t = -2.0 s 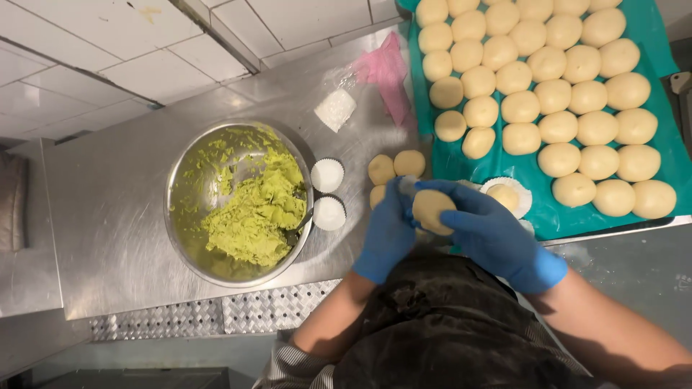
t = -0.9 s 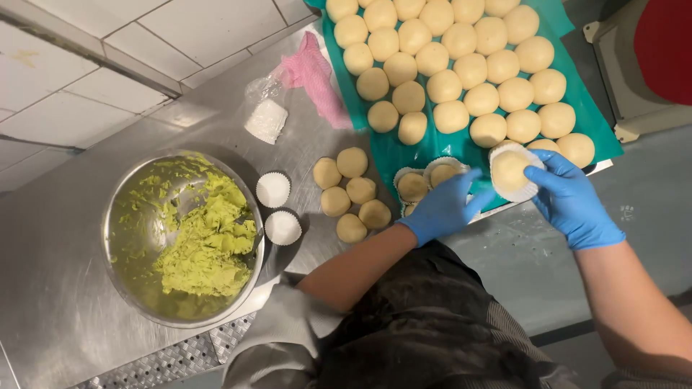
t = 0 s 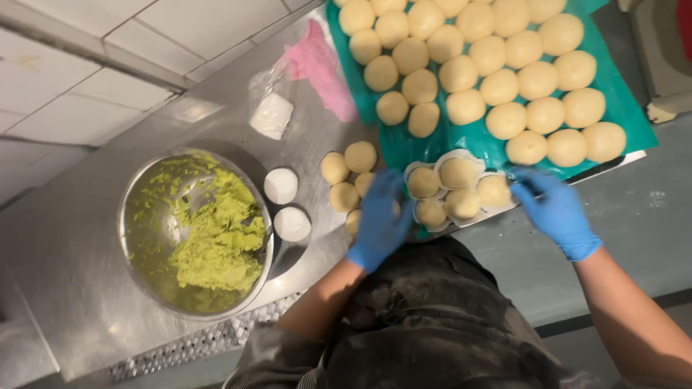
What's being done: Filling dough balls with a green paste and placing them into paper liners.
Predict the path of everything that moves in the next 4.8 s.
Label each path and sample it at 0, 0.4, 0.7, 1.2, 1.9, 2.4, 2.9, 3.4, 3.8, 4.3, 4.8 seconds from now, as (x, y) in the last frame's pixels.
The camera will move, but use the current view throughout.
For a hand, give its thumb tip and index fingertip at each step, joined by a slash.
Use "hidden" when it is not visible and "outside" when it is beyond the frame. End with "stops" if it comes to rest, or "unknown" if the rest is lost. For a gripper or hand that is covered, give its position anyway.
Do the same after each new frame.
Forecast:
dough ball: (355, 224) (355, 224) (364, 236) (354, 230) (369, 230) (373, 239) (380, 247) (381, 249) (381, 249) (381, 248) (380, 242)
white paper liner: (292, 224) (314, 227) (297, 221) stops
left hand: (411, 207)/(404, 179) (346, 244)/(334, 224) (371, 244)/(361, 227) (340, 263)/(320, 220) (345, 254)/(337, 229) (341, 255)/(333, 231) (348, 265)/(344, 243) (348, 262)/(342, 247) (345, 261)/(341, 245) (348, 261)/(346, 245) (349, 266)/(342, 240)
right hand: (513, 192)/(515, 177) (434, 178)/(428, 161) (375, 216)/(369, 204) (355, 231)/(354, 208) (368, 238)/(356, 214) (368, 232)/(360, 212) (372, 243)/(366, 213) (357, 264)/(354, 218) (359, 266)/(354, 227) (363, 272)/(355, 227) (368, 252)/(367, 227)

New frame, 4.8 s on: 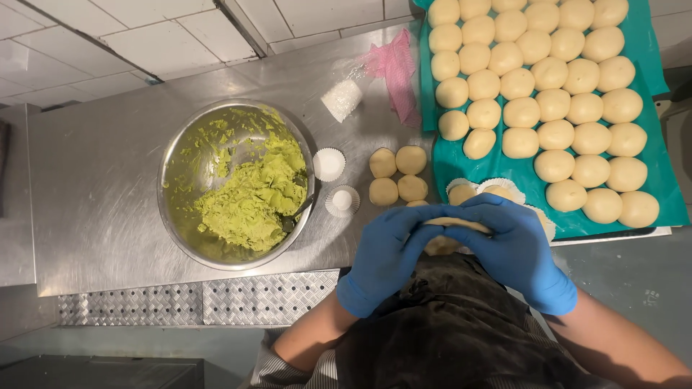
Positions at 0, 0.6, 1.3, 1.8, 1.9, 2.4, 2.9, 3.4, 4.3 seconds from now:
dough ball: (456, 226) (428, 237) (227, 289) (163, 282) (169, 282) (193, 266) (200, 266) (196, 268) (161, 275)
metal spoon: hidden hidden (230, 204) (279, 180) (282, 183) (185, 213) (180, 192) (201, 207) hidden
left hand: (440, 231)/(436, 208) (411, 250)/(399, 222) (210, 286)/(222, 259) (135, 288)/(162, 270) (140, 285)/(166, 269) (162, 269)/(191, 254) (163, 267)/(197, 253) (162, 270)/(193, 254) (120, 283)/(151, 264)
right hand: (446, 230)/(450, 208) (425, 238)/(424, 216) (244, 239)/(235, 217) (284, 184)/(285, 175) (286, 178)/(288, 175) (186, 222)/(195, 224) (155, 196)/(181, 206) (183, 182)/(194, 207) (184, 201)/(201, 191)

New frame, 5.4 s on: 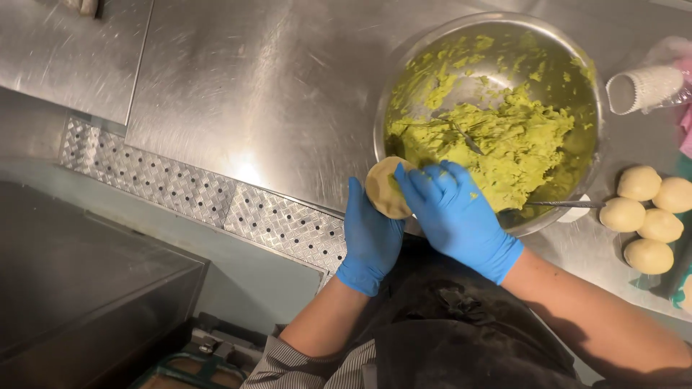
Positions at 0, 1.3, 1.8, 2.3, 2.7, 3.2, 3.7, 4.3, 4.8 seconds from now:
dough ball: (390, 188) (343, 219) (345, 197) (409, 162) (450, 176) (440, 179) (443, 185) (445, 188) (389, 198)
portion of green paste: (395, 187) (340, 221) (343, 199) (403, 161) (448, 174) (436, 175) (442, 181) (438, 186) (388, 199)
left hand: (351, 178)/(384, 166) (302, 218)/(335, 199) (310, 193)/(342, 174) (385, 162)/(405, 138) (452, 187)/(454, 149) (436, 180)/(438, 157) (447, 192)/(452, 157) (448, 202)/(447, 161) (365, 185)/(379, 168)
right hand: (401, 203)/(401, 175) (434, 87)/(440, 77) (437, 81)/(435, 64) (514, 134)/(509, 108) (480, 189)/(474, 163) (554, 126)/(548, 108) (473, 187)/(462, 158) (516, 188)/(512, 154) (482, 119)/(493, 121)

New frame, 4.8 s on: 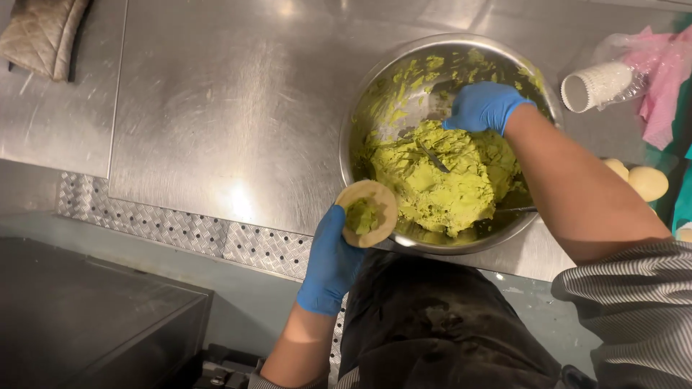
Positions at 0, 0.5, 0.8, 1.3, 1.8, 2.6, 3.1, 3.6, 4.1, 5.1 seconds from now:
dough ball: (365, 214) (367, 206) (397, 193) (427, 216) (500, 244) outside outside outside outside outside
portion of green paste: (364, 215) (364, 207) (397, 193) (421, 213) (498, 241) outside outside outside outside outside
left hand: (339, 205)/(353, 186) (334, 193)/(357, 181) (365, 178)/(398, 163) (423, 226)/(434, 193) (510, 268)/(526, 226) outside outside outside outside outside
right hand: (449, 125)/(461, 125) (475, 104)/(472, 95) (424, 195)/(414, 180) (475, 226)/(460, 194) (538, 250)/(531, 239) outside outside outside outside outside

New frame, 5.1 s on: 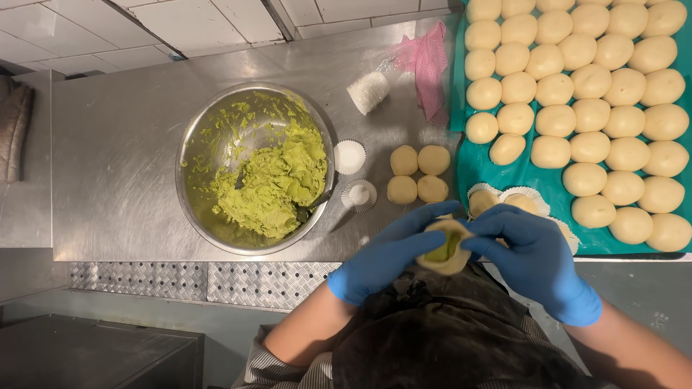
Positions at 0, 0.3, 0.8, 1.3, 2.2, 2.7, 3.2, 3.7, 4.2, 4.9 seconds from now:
dough ball: (444, 246) (441, 243) (447, 246) (443, 257) (445, 259) (451, 261) (438, 284) (424, 241) (435, 256) (428, 254)
left hand: (436, 237)/(453, 210) (448, 243)/(464, 219) (442, 250)/(462, 221) (445, 260)/(469, 240) (446, 260)/(467, 238) (452, 271)/(478, 240) (449, 257)/(474, 255) (391, 195)/(439, 188) (402, 192)/(464, 205) (413, 188)/(474, 214)
right hand: (469, 245)/(471, 234) (462, 264)/(466, 255) (466, 254)/(470, 240) (460, 277)/(452, 252) (460, 276)/(453, 239) (463, 292)/(465, 273) (453, 306)/(461, 292) (435, 260)/(442, 242) (459, 260)/(455, 263) (456, 282)/(443, 262)

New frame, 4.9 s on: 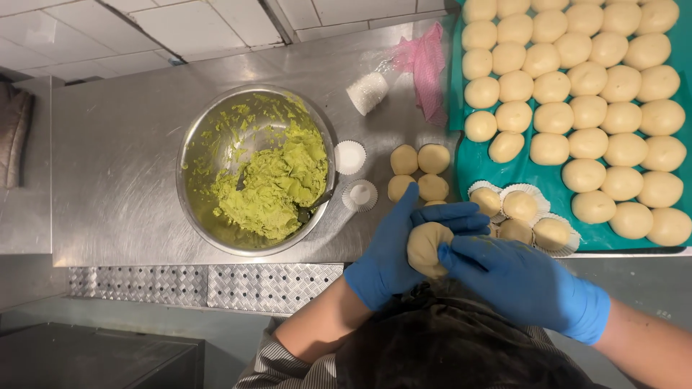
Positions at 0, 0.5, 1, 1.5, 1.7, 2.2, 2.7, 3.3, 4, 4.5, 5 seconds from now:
dough ball: (430, 249) (445, 238) (446, 244) (448, 236) (451, 243) (451, 246) (459, 279) (445, 218) (456, 230) (413, 248) hidden
left hand: (414, 183)/(476, 208) (425, 199)/(471, 207) (436, 198)/(473, 213) (440, 198)/(468, 186) (422, 188)/(474, 202) (430, 187)/(475, 206) (466, 239)/(474, 259) (441, 200)/(447, 179) (437, 204)/(442, 169) (345, 185)/(429, 155) (384, 197)/(445, 166)
right hand: (458, 276)/(445, 257) (428, 271)/(450, 229) (442, 268)/(451, 227) (433, 254)/(457, 217) (444, 250)/(470, 238) (445, 251)/(466, 240) (445, 279)/(465, 253) (438, 246)/(460, 183) (438, 255)/(462, 193) (398, 269)/(392, 235) (385, 284)/(381, 246)

